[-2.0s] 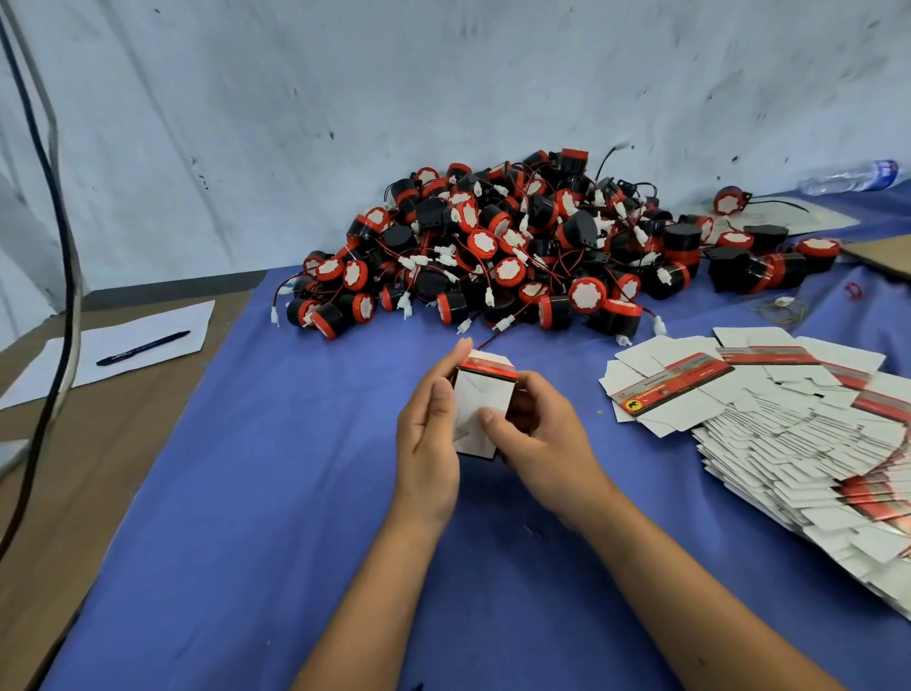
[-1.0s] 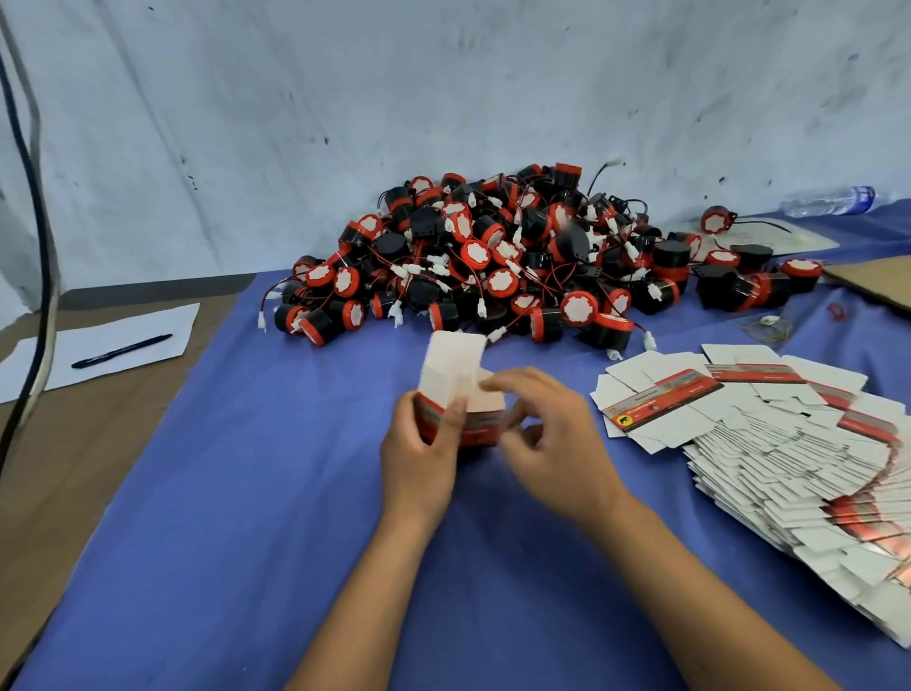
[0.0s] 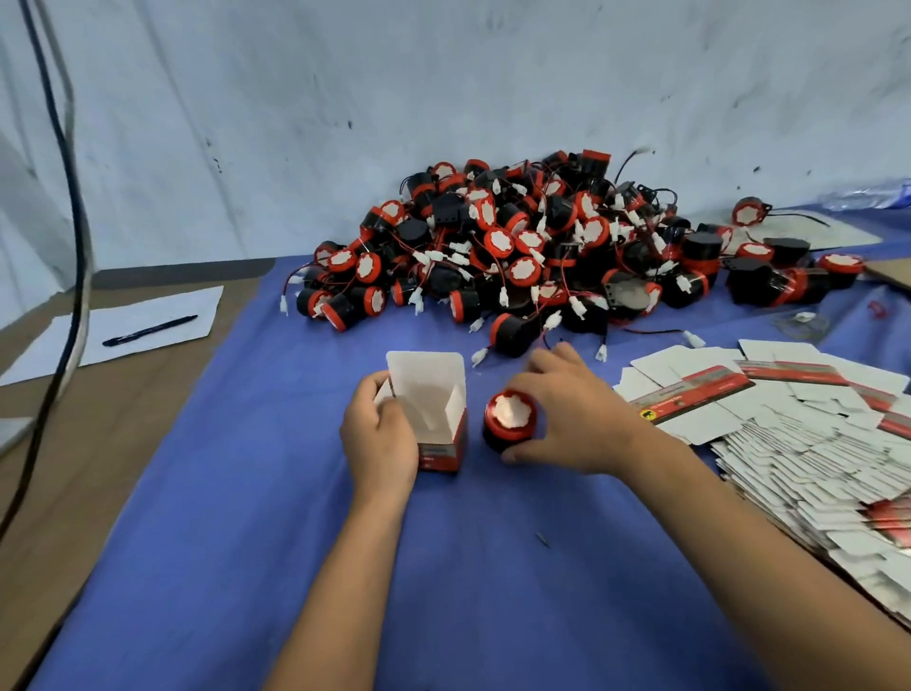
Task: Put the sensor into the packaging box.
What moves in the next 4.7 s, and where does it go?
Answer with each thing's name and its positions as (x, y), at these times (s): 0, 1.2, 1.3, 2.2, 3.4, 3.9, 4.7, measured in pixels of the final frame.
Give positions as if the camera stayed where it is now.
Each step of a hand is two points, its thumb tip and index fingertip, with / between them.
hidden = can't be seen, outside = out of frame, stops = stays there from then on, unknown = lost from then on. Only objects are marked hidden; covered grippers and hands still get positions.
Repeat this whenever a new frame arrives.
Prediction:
red and white packaging box: (431, 420) (464, 376) (467, 376) (495, 392) (497, 393) (502, 392) (505, 413)
red and black wired sensor: (510, 419) (461, 405) (457, 404) hidden hidden hidden hidden
left hand: (383, 408)/(402, 379) (458, 398)/(454, 366) (467, 395)/(457, 372) (499, 396)/(493, 405) (505, 401)/(497, 401) (504, 431)/(505, 401) (493, 403)/(490, 380)
right hand: (500, 455)/(512, 399) (472, 431)/(461, 400) (482, 436)/(475, 396) (514, 387)/(509, 386) (486, 380)/(497, 419) (494, 407)/(485, 420) (512, 399)/(504, 374)

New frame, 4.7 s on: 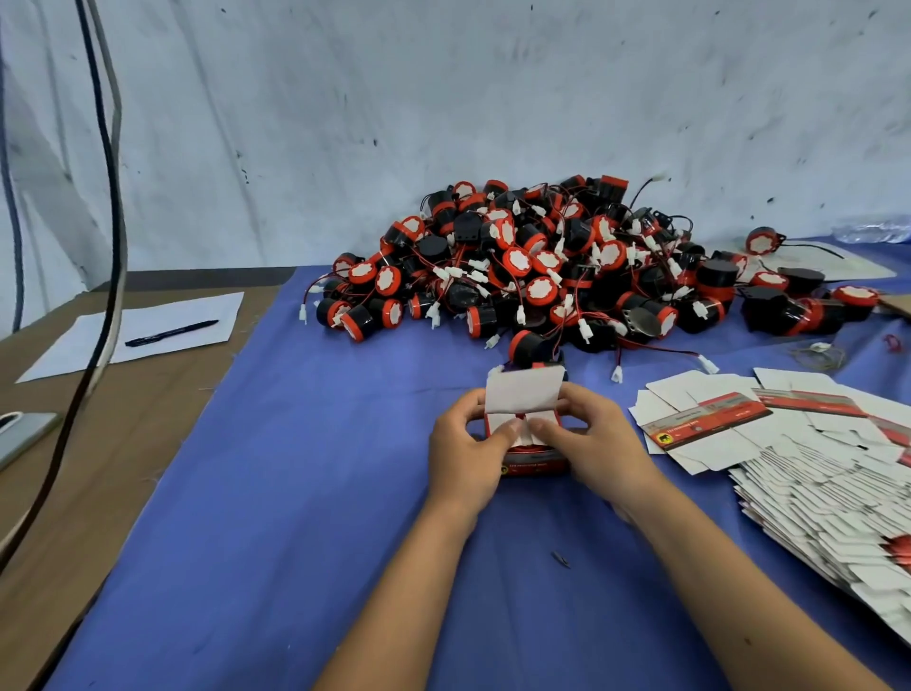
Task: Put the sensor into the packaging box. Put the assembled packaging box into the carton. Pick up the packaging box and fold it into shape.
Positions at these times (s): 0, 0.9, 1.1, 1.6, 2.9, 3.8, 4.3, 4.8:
red and white packaging box: (524, 430) (514, 446) (513, 444) (513, 442) (522, 438) hidden hidden hidden
red and white packaging box: (705, 420) (705, 420) (705, 420) (705, 420) (705, 420) (705, 420) (699, 422) (604, 404)
left hand: (512, 420)/(511, 396) (513, 480)/(511, 408) (509, 481)/(503, 394) (510, 438)/(508, 401) (522, 441)/(534, 425) outside (659, 428)/(641, 404) (600, 389)/(607, 389)
right hand: (531, 417)/(525, 392) (522, 437)/(515, 416) (539, 419)/(511, 404) (537, 434)/(508, 409) (559, 466)/(543, 429) outside (713, 448)/(753, 402) (612, 473)/(628, 327)

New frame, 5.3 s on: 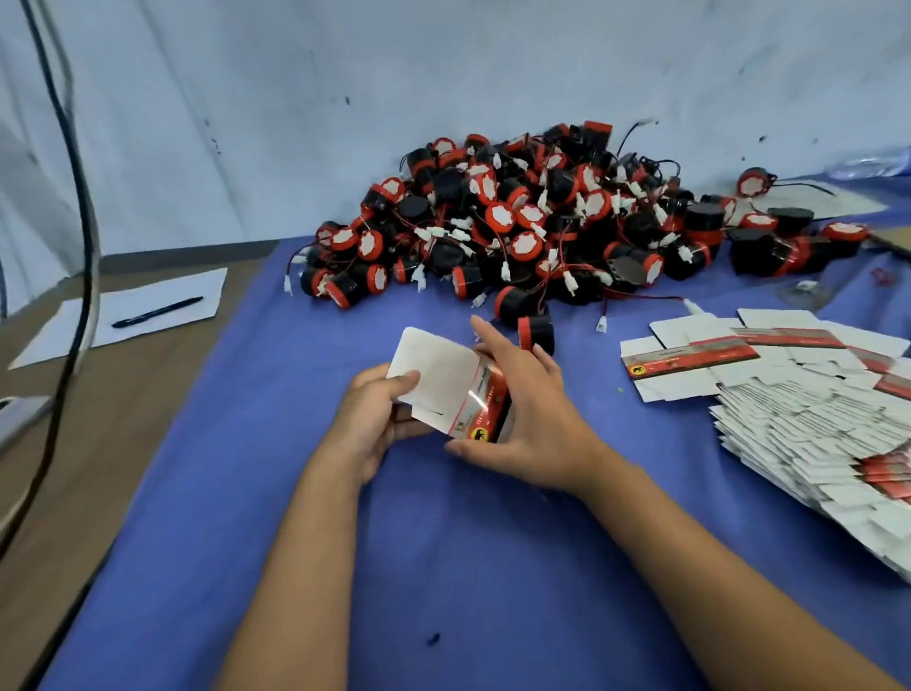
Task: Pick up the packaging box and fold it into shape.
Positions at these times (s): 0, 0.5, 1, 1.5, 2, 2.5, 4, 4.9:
red and white packaging box: (453, 388) (502, 376) (497, 382) (443, 359) (477, 379) (469, 370) (481, 375) (480, 373)
left hand: (412, 376)/(431, 376) (515, 448)/(454, 309) (510, 420)/(467, 303) (445, 340)/(422, 317) (461, 332)/(474, 332) (439, 331)/(469, 340) (446, 341)/(470, 309) (437, 337)/(470, 322)
right hand: (448, 444)/(478, 323) (513, 341)/(473, 370) (512, 333)/(464, 369) (498, 355)/(468, 335) (463, 389)/(491, 390) (464, 391)/(484, 347) (480, 374)/(484, 372) (483, 378)/(478, 354)

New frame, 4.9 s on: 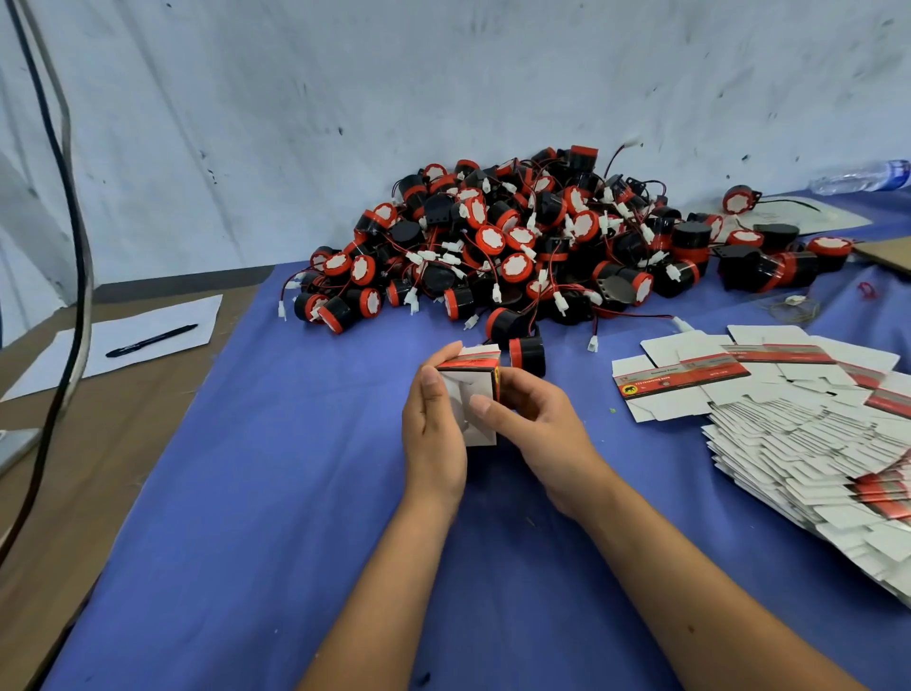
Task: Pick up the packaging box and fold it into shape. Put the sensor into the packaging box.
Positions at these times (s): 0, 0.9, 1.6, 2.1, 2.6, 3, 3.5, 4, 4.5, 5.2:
red and white packaging box: (471, 396) (481, 384) (423, 397) (418, 404) (437, 406) (451, 427) (452, 396) (461, 398) (461, 394) (461, 379)
red and black wired sensor: (527, 356) (527, 356) (511, 376) (504, 401) (457, 325) (451, 392) (459, 403) (468, 414) hidden hidden
left hand: (427, 362)/(460, 346) (439, 363)/(463, 344) (380, 401)/(387, 398) (391, 399)/(394, 396) (407, 382)/(421, 392) (437, 407)/(453, 396) (448, 397)/(449, 386) (462, 406)/(453, 401) (469, 395)/(447, 409) (456, 411)/(447, 421)
right hand: (473, 402)/(468, 378) (473, 418)/(481, 400) (538, 385)/(490, 344) (489, 400)/(531, 385) (434, 345)/(458, 293) (473, 409)/(434, 354) (489, 441)/(450, 396) (505, 419)/(478, 428) (501, 403)/(489, 400) (472, 396)/(469, 407)

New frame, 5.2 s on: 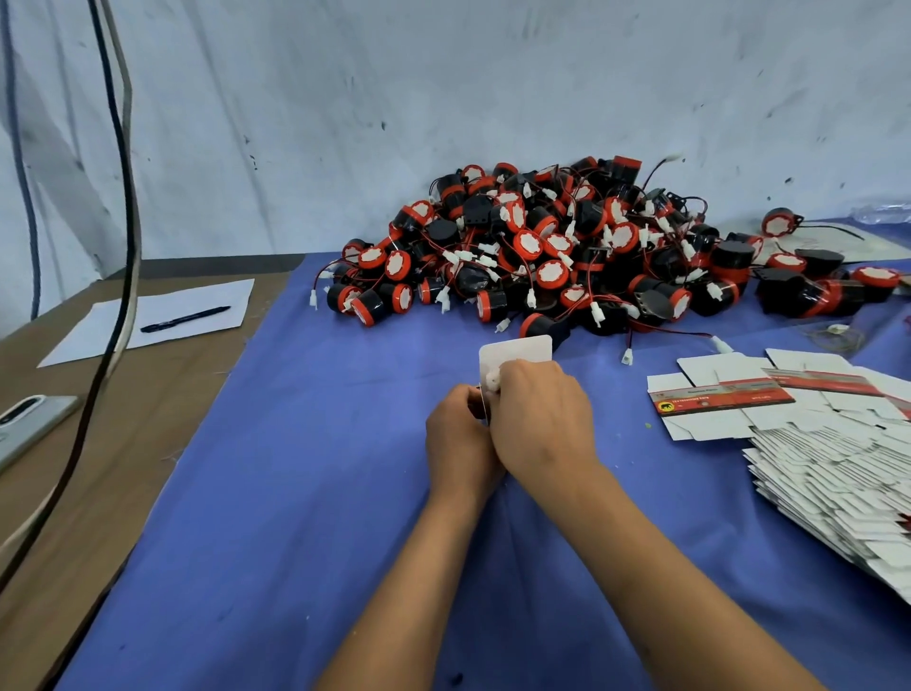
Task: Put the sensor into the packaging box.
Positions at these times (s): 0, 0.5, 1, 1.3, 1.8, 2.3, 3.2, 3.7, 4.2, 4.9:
red and white packaging box: (500, 382) (513, 387) (513, 388) (521, 391) (535, 422) (521, 434) (518, 430) (523, 422) (525, 418) (566, 405)
left hand: (491, 414)/(483, 423) (519, 449)/(500, 420) (527, 451)/(504, 414) (528, 449)/(516, 408) (502, 403)/(510, 395) (486, 424)/(509, 412) (518, 462)/(509, 388) (508, 426)/(504, 410) (506, 437)/(513, 414) (571, 414)/(568, 385)
right hand: (511, 400)/(511, 410) (504, 402)/(512, 435) (507, 412)/(503, 430) (502, 423)/(515, 450) (543, 402)/(539, 378) (524, 431)/(518, 414) (538, 419)/(518, 389) (546, 422)/(540, 415) (560, 418)/(550, 414) (585, 434)/(587, 396)

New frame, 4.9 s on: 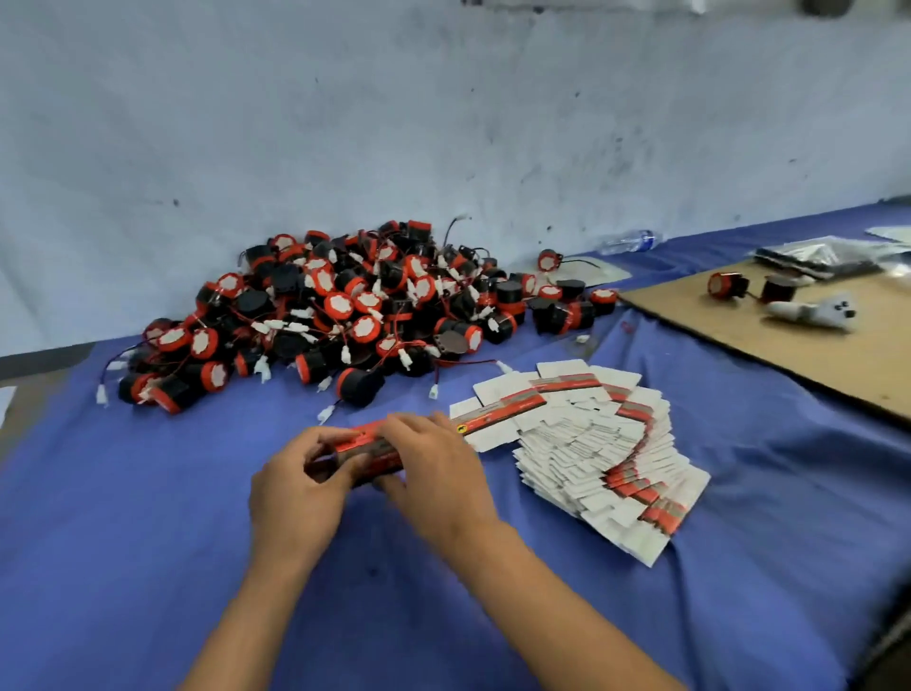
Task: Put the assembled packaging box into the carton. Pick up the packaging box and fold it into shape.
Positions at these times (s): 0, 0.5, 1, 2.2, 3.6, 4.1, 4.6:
red and white packaging box: (362, 453) outside hidden hidden hidden hidden hidden
red and white packaging box: (497, 412) (497, 412) (497, 412) (331, 406) (351, 445) (313, 470) (325, 503)
left hand: (369, 459)/(359, 435) outside (646, 418)/(655, 402) (330, 457)/(331, 454) (333, 444)/(315, 444) (296, 434)/(266, 434) (320, 456)/(320, 440)
right hand: (383, 475)/(379, 440) outside (704, 386)/(689, 368) (316, 477)/(357, 405) (379, 458)/(372, 418) (357, 476)/(322, 434) (317, 520)/(314, 425)

